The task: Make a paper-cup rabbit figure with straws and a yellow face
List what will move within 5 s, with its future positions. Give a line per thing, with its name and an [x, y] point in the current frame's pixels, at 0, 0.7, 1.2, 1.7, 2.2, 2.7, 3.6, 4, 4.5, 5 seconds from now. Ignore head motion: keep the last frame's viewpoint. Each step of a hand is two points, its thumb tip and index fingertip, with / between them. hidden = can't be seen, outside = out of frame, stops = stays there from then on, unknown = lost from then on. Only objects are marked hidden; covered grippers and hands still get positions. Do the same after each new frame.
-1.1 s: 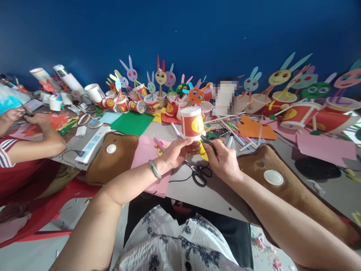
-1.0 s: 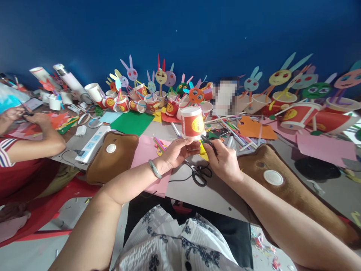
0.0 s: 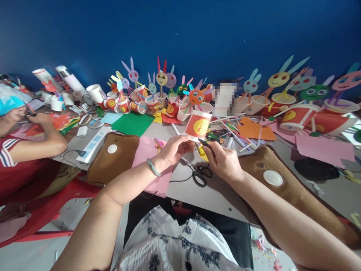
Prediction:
red and white paper cup with gold emblem: [198, 126] [199, 139] [199, 142] [198, 136] [196, 136] [197, 140] [196, 146] [193, 150] [187, 149] [188, 153]
small dark thread snips: [205, 144] [225, 139] [218, 142] [225, 139] [206, 143] [205, 143] [204, 144] stops
left hand: [191, 134]/[189, 140] [190, 132]/[185, 138] [191, 131]/[188, 137] [196, 142]/[190, 145] [196, 142]/[190, 147] [197, 142]/[191, 148] [197, 142]/[190, 149] [195, 138]/[191, 145] [191, 135]/[185, 144] [193, 139]/[184, 146]
right hand: [204, 147]/[208, 153] [209, 141]/[218, 139] [199, 146]/[218, 146] [216, 139]/[217, 138] [203, 147]/[208, 150] [204, 147]/[208, 150] [204, 148]/[209, 153] [203, 149]/[209, 153] stops

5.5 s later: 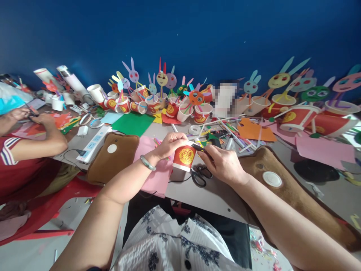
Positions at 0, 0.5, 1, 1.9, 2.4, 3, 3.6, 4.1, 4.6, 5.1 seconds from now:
red and white paper cup with gold emblem: [184, 156] [184, 157] [182, 158] [184, 159] [194, 144] [196, 146] [197, 146] [197, 147] [200, 150] [201, 151]
small dark thread snips: [199, 148] [198, 148] [197, 150] [202, 154] [203, 144] [202, 145] [202, 145] [205, 142] [215, 149] [213, 150]
left hand: [192, 141]/[183, 147] [191, 142]/[183, 148] [190, 143]/[182, 148] [192, 142]/[186, 148] [194, 137]/[193, 141] [195, 140]/[195, 144] [195, 140]/[195, 143] [195, 139]/[196, 142] [202, 149]/[202, 150] [202, 150]/[203, 150]
right hand: [200, 153]/[204, 155] [199, 153]/[205, 159] [199, 155]/[205, 160] [201, 155]/[206, 158] [201, 148]/[206, 153] [201, 148]/[205, 154] [202, 147]/[205, 155] [205, 145]/[209, 154] [205, 148]/[207, 147] [206, 151]/[207, 149]

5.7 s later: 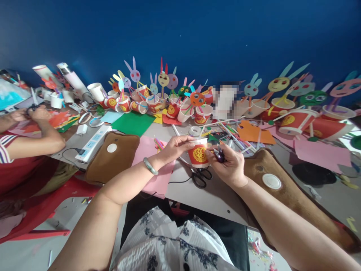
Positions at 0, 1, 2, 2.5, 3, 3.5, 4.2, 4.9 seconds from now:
red and white paper cup with gold emblem: [198, 153] [190, 161] [191, 144] [190, 147] [190, 149] [191, 150] [196, 147] [198, 146]
small dark thread snips: [217, 154] [208, 152] [205, 148] [203, 150] [203, 150] [202, 149] [206, 148] [206, 148]
left hand: [198, 143]/[200, 144] [194, 153]/[193, 152] [192, 137]/[189, 142] [189, 144]/[188, 147] [189, 145]/[189, 147] [192, 144]/[189, 146] [196, 142]/[193, 145] [198, 143]/[194, 145]
right hand: [207, 151]/[209, 153] [202, 153]/[207, 157] [201, 149]/[203, 148] [200, 152]/[202, 148] [200, 152]/[204, 153] stops

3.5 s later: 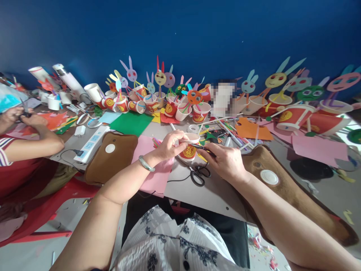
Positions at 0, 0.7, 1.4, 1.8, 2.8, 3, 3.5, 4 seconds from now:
red and white paper cup with gold emblem: [189, 148] [193, 145] [196, 144] [198, 145] [193, 154] [195, 157] stops
small dark thread snips: [200, 148] [203, 146] [204, 146] [205, 146] [207, 145] [210, 145] [212, 145] [210, 147]
left hand: [189, 142]/[187, 145] [193, 141]/[190, 143] [196, 142]/[191, 144] [196, 142]/[193, 144] [196, 144]/[191, 146] [196, 147]/[192, 148] [197, 149]/[190, 149] [192, 149]/[192, 148]
right hand: [199, 149]/[204, 152] [201, 147]/[204, 149] [200, 147]/[203, 151] [200, 146]/[203, 152] [201, 148]/[203, 149] [200, 147]/[203, 140] [204, 144]/[206, 148] [203, 146]/[206, 149]

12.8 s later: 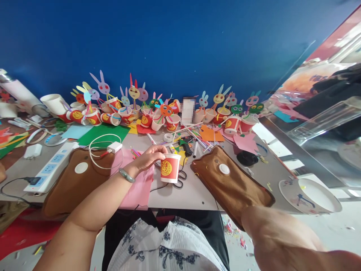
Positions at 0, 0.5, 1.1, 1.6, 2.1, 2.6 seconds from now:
red and white paper cup with gold emblem: [170, 169] [171, 164] [170, 160] [166, 159] stops
small dark thread snips: hidden [223, 175] [184, 144] [182, 145] [186, 143] [186, 144]
left hand: [165, 157]/[164, 157] [166, 154]/[165, 154] [166, 149]/[166, 151] [162, 148]/[161, 150] [165, 147]/[166, 149] [163, 149]/[161, 150]

